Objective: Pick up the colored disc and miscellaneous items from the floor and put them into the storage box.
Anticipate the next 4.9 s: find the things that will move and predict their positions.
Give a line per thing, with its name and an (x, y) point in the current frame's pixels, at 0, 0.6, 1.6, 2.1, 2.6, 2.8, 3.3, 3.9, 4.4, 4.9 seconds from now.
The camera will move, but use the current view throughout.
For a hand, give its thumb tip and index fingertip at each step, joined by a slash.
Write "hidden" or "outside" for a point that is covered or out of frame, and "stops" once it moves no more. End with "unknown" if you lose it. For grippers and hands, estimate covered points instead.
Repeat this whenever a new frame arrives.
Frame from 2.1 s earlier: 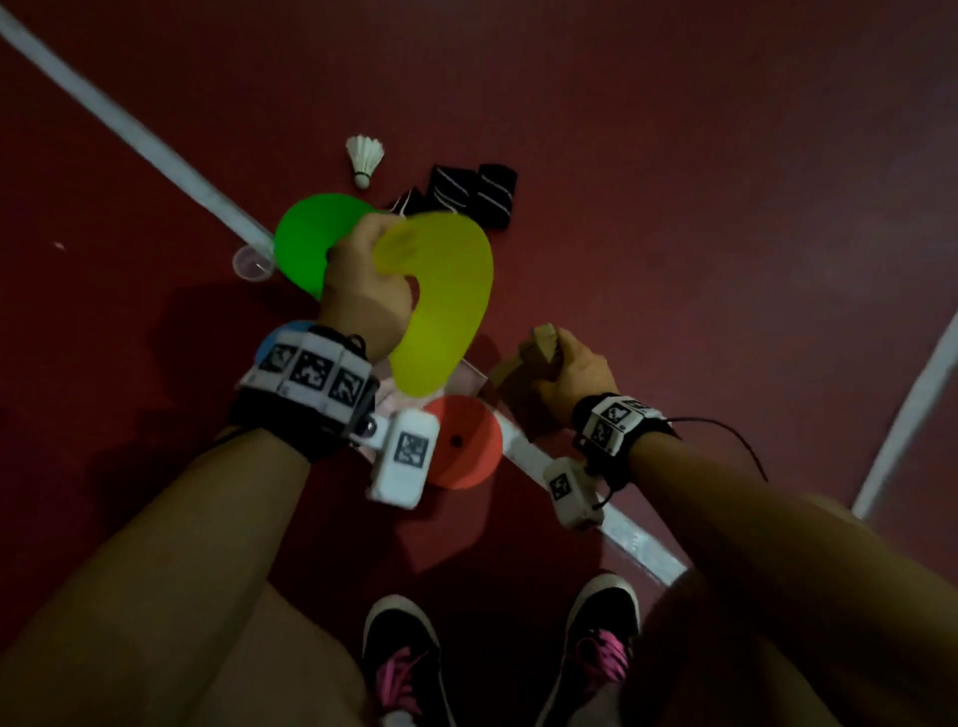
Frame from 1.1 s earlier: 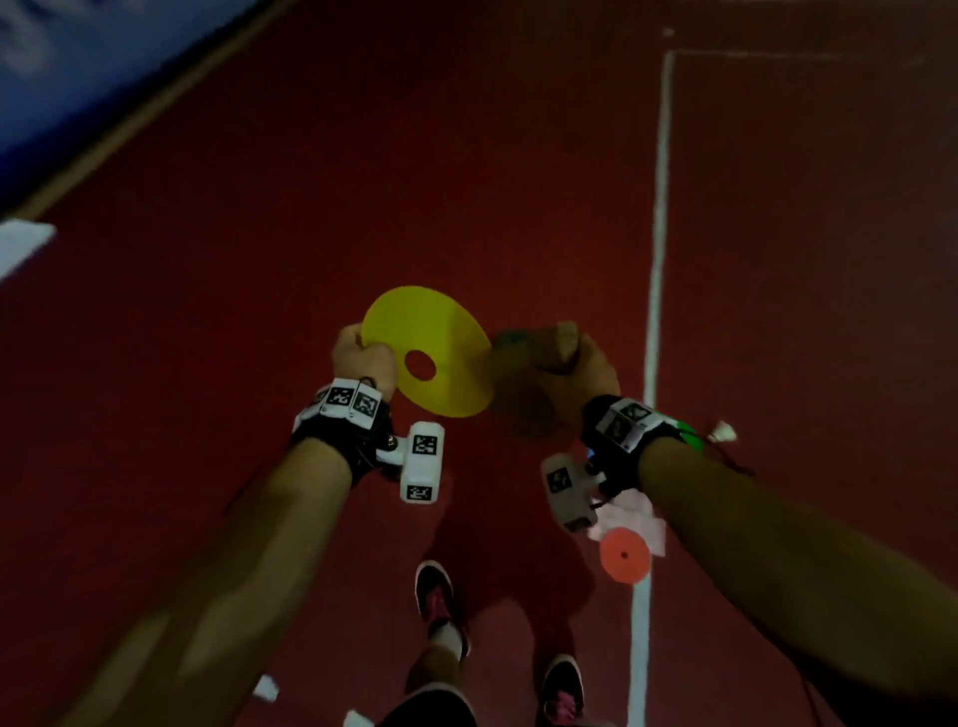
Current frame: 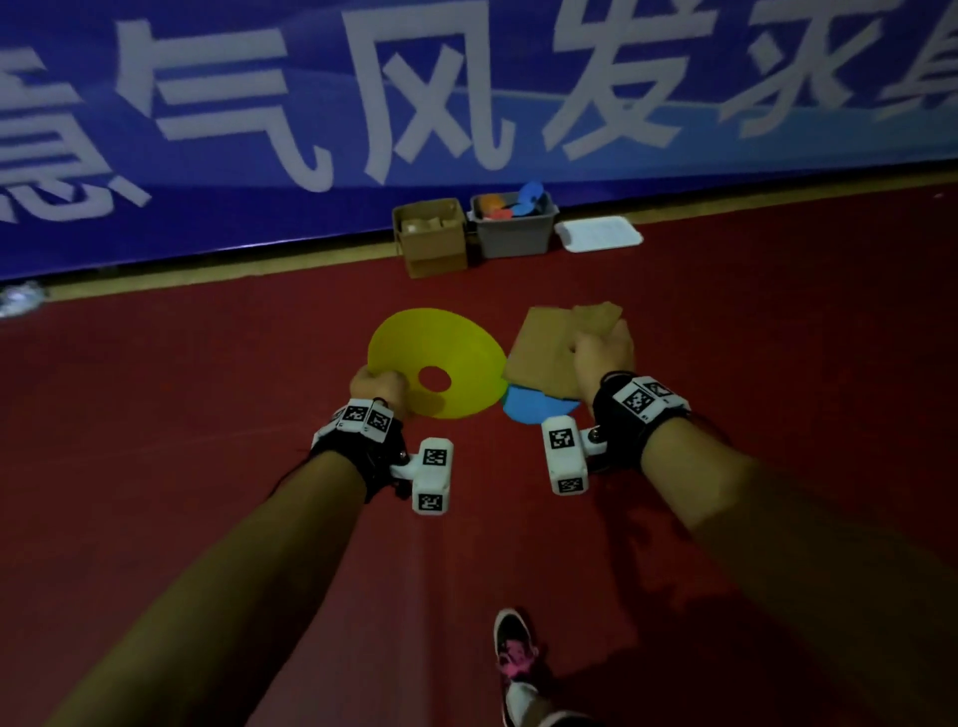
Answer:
yellow disc cone: (437, 363) (406, 146) hidden hidden (501, 61) (512, 60) (512, 60) hidden hidden hidden
tan fabric sleeve with blue disc: (551, 360) (472, 219) (513, 122) (531, 120) (524, 117) (514, 120) hidden hidden hidden hidden
left hand: (395, 381)/(392, 370) (388, 222)/(386, 214) unknown
right hand: (580, 332)/(587, 315) (467, 193)/(481, 182) (509, 98)/(519, 103) (528, 98)/(539, 103) (527, 96)/(536, 99) (531, 93)/(540, 96) (553, 83)/(555, 87) (613, 126)/(613, 142) (599, 208)/(597, 226) (682, 309)/(673, 328)

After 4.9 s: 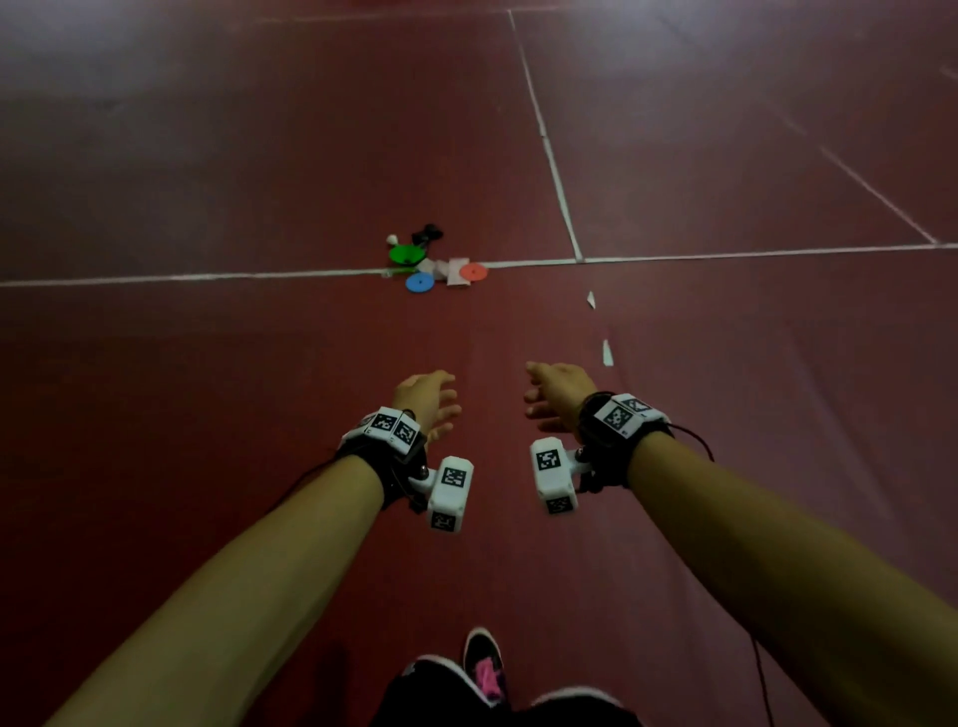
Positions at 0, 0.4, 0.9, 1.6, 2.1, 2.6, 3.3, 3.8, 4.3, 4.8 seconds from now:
green disc cone: (407, 255) (407, 255) (407, 255) (407, 255) (407, 255) (407, 255) (394, 242) (402, 234) (407, 239) (396, 234)
flat blue disc: (421, 282) (421, 282) (421, 282) (421, 282) (421, 282) (421, 282) (421, 282) (421, 282) (421, 282) (415, 231)
left hand: (446, 374)/(453, 377) (410, 233)/(414, 233) (352, 145)/(355, 146) (391, 89)/(393, 90) (387, 133)/(388, 134) (393, 212)/(392, 211) (385, 211)/(374, 220) (398, 214)/(395, 211) (400, 217)/(398, 217) (390, 208)/(388, 207)
right hand: (527, 362)/(527, 380) (462, 229)/(465, 239) (389, 142)/(391, 147) (417, 96)/(418, 95) (412, 145)/(413, 146) (412, 234)/(413, 237) (405, 241)/(408, 241) (420, 249)/(421, 251) (424, 277)/(426, 274) (417, 232)/(416, 234)

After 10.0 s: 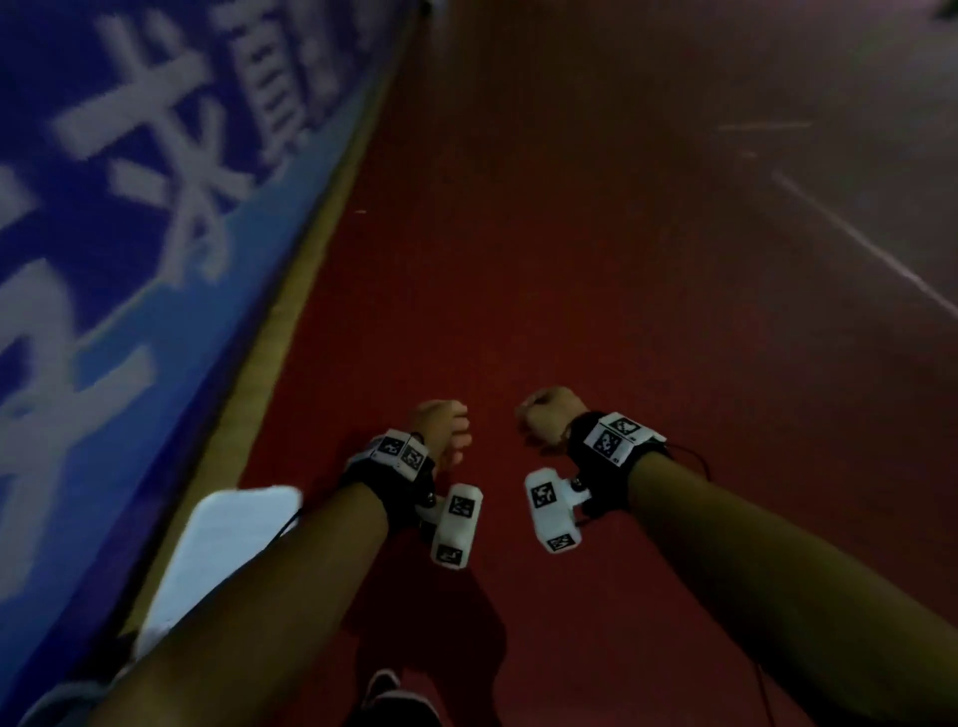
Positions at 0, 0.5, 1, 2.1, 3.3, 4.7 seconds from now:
left hand: (466, 408)/(471, 411) outside outside outside outside outside
right hand: (522, 417)/(519, 423) outside outside outside outside outside

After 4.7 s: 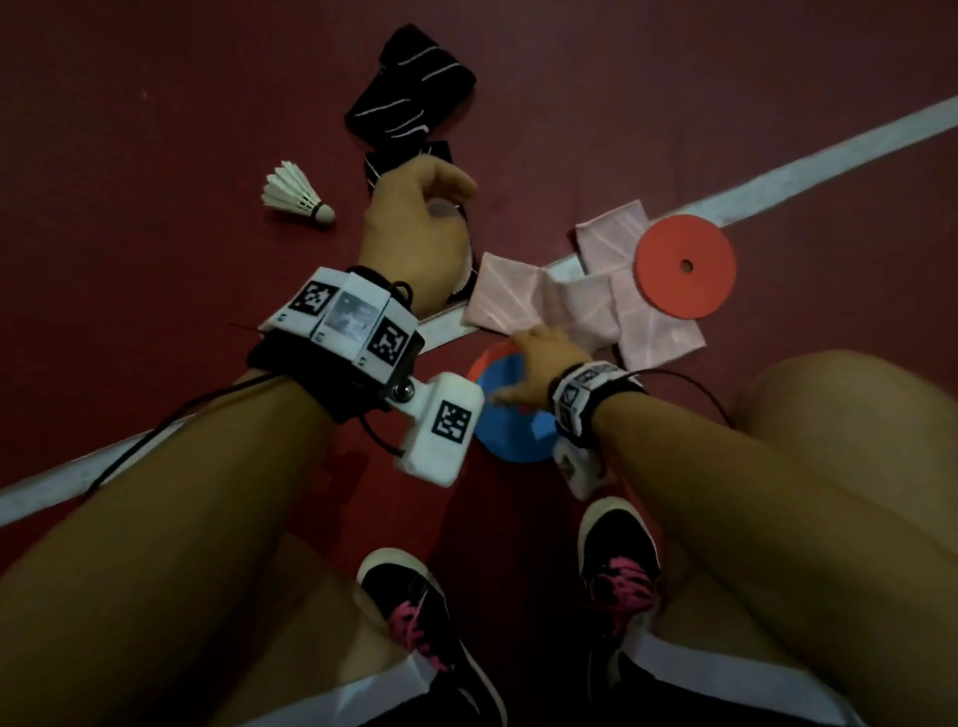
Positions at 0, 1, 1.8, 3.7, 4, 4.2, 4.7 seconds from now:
flat blue disc: (515, 412) (486, 273) hidden hidden hidden hidden hidden
clear round plastic lid: (457, 247) (438, 126) hidden hidden hidden hidden hidden
left hand: (443, 225)/(470, 186) (457, 103)/(459, 87) unknown
right hand: (488, 398)/(511, 348) (484, 278)/(493, 251) unknown

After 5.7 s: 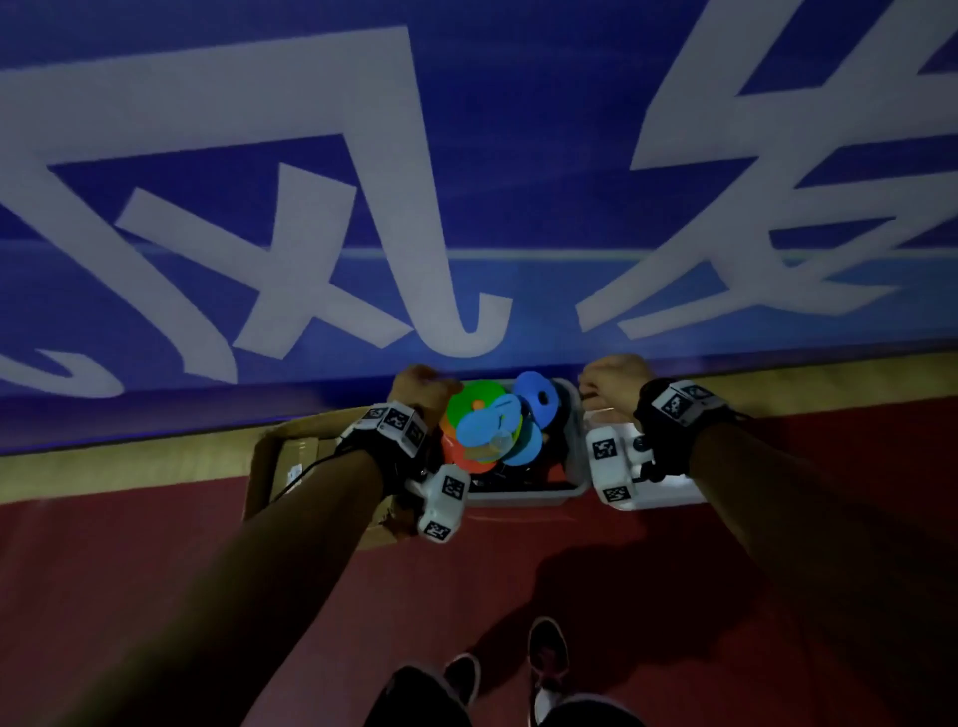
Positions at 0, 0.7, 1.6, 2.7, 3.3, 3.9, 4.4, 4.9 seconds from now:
left hand: (462, 386)/(444, 385) outside unknown
right hand: (581, 383)/(584, 379) outside unknown

